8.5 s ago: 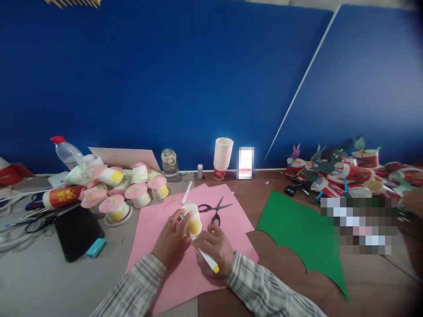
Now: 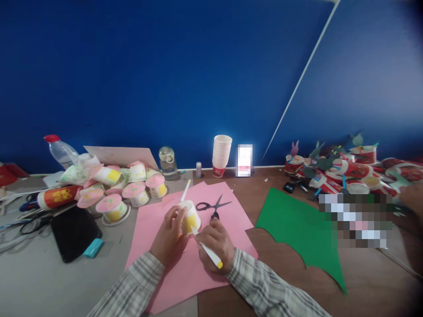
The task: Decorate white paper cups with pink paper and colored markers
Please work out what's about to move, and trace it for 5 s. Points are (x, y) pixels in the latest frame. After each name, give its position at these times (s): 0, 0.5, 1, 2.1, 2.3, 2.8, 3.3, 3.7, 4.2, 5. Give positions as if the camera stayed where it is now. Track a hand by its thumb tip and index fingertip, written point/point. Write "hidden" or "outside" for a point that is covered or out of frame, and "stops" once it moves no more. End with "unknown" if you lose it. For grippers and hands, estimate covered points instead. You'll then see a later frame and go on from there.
white marker with yellow end: (210, 253) (211, 252) hidden (209, 254) (207, 252) (206, 251) (211, 252) (212, 247) (213, 247) (215, 222)
left hand: (187, 233)/(186, 209) (187, 232)/(186, 209) (187, 233)/(186, 209) (185, 231)/(193, 216) (186, 231)/(194, 220) unknown

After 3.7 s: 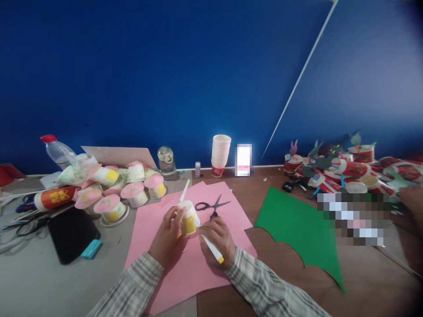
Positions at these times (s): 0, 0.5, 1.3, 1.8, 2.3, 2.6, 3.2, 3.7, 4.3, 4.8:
white paper cup with yellow patch: (190, 217) (189, 218) (188, 216) (187, 214) (178, 209) (178, 210) (181, 215) stops
white marker with yellow end: (211, 247) (212, 247) (214, 222) (218, 218) (213, 223) (211, 217) (210, 219) (212, 218) (211, 244) (198, 257)
yellow marker cap: hidden hidden hidden hidden (178, 241) (178, 241) (178, 241) (177, 239) (173, 233) (164, 220)
left hand: (187, 232)/(185, 209) (186, 233)/(184, 209) (189, 232)/(177, 204) (189, 231)/(174, 202) (179, 222)/(167, 199) (173, 224)/(169, 199) (167, 224)/(170, 205) (180, 246)/(170, 243) (174, 235)/(178, 226) (161, 220)/(161, 214)
right hand: (200, 237)/(194, 232) (201, 236)/(195, 230) (207, 225)/(203, 212) (210, 222)/(207, 211) (205, 226)/(201, 213) (202, 228)/(203, 207) (199, 233)/(202, 209) (201, 230)/(203, 207) (209, 257)/(198, 232) (193, 264)/(187, 252)

